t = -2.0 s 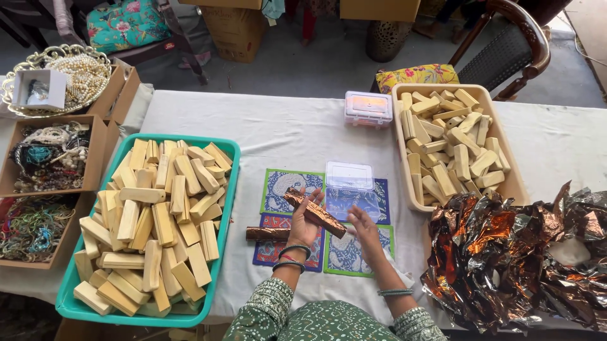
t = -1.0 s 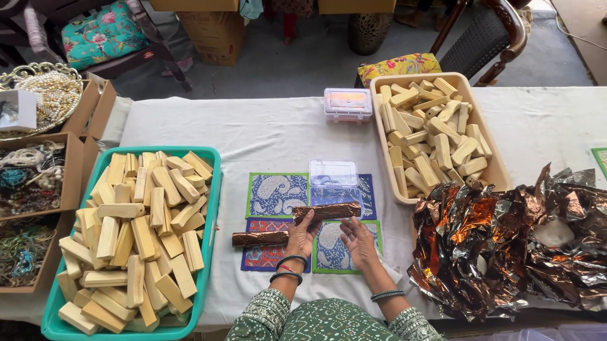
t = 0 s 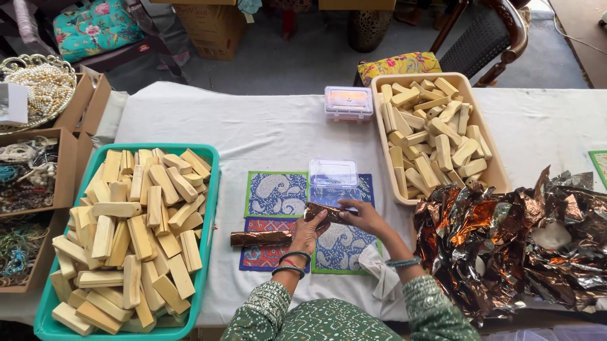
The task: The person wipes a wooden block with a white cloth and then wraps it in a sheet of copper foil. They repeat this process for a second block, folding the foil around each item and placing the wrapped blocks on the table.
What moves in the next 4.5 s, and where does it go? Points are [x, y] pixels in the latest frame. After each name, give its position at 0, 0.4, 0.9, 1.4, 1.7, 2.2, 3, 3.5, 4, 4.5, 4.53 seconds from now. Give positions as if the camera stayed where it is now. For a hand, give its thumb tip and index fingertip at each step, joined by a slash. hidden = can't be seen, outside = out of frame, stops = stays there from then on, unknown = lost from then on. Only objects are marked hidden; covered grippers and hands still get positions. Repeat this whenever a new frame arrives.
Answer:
copper foil-wrapped block: [328, 214] [340, 193] [333, 198] [332, 197] [332, 195] stops
left hand: [324, 212]/[321, 209] [324, 222]/[316, 208] [320, 229]/[315, 206] [317, 233]/[315, 211] [316, 233]/[316, 210] [314, 233]/[315, 210] [314, 232]/[316, 208] [330, 208]/[322, 185] [325, 205]/[320, 182] [327, 209]/[327, 189] [327, 209]/[327, 189]
right hand: [340, 215]/[338, 204] [348, 195]/[347, 190] [337, 199]/[337, 195] [334, 197]/[335, 192] [338, 193]/[339, 187] [351, 218]/[352, 207] [350, 206]/[352, 194] [344, 200]/[349, 187] [345, 201]/[347, 185] [337, 200]/[333, 187] [337, 200]/[332, 187]

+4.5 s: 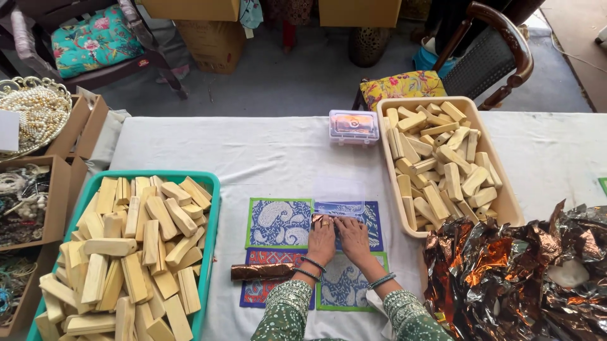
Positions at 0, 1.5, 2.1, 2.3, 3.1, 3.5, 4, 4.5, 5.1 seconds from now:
copper foil-wrapped block: [263, 272] [263, 272] [263, 272] [263, 272] [256, 272] [256, 274] [278, 271] [328, 236] [327, 237]
left hand: [330, 239]/[329, 218] [329, 243]/[326, 226] [325, 234]/[315, 218] [325, 237]/[320, 223] [274, 307]/[276, 301] [265, 305]/[267, 300] [269, 299]/[271, 293] [283, 297]/[285, 292] [285, 298]/[287, 294]
right hand: [340, 231]/[335, 217] [356, 243]/[355, 242] [357, 242]/[355, 240] [356, 242]/[354, 237] [267, 266]/[268, 260] [264, 274]/[268, 262] [290, 275]/[288, 261] [337, 244]/[339, 231] [336, 243]/[336, 232]

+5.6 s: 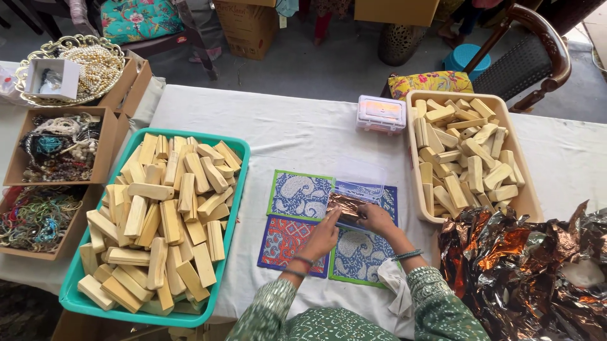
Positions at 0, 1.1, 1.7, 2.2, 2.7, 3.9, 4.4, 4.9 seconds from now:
left hand: [336, 229]/[339, 207] [333, 223]/[336, 212] [332, 228]/[335, 212] [331, 229]/[334, 210] [332, 228]/[333, 210] [346, 219]/[340, 198] [344, 219]/[337, 200] [341, 224]/[336, 207]
right hand: [358, 222]/[358, 212] [351, 223]/[349, 215] [381, 229]/[378, 222] [372, 235]/[371, 230] [364, 236]/[369, 221] [367, 221]/[373, 208] [370, 218]/[373, 208] [343, 210]/[343, 197]

